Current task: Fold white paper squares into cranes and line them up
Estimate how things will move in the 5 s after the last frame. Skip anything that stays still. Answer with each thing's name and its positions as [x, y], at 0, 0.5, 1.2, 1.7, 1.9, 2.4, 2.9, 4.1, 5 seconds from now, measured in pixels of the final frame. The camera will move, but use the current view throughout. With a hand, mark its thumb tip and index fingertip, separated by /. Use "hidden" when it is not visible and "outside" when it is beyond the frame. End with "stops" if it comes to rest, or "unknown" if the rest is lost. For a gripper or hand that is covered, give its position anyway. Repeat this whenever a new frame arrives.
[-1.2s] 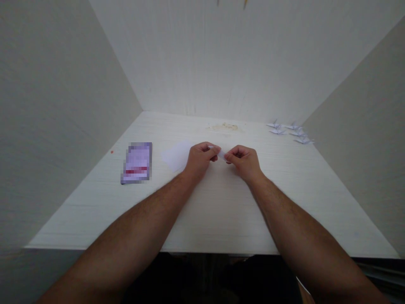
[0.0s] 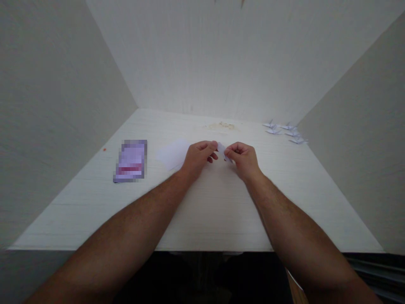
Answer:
left hand: [219, 143]/[220, 150] [222, 149]/[216, 155] stops

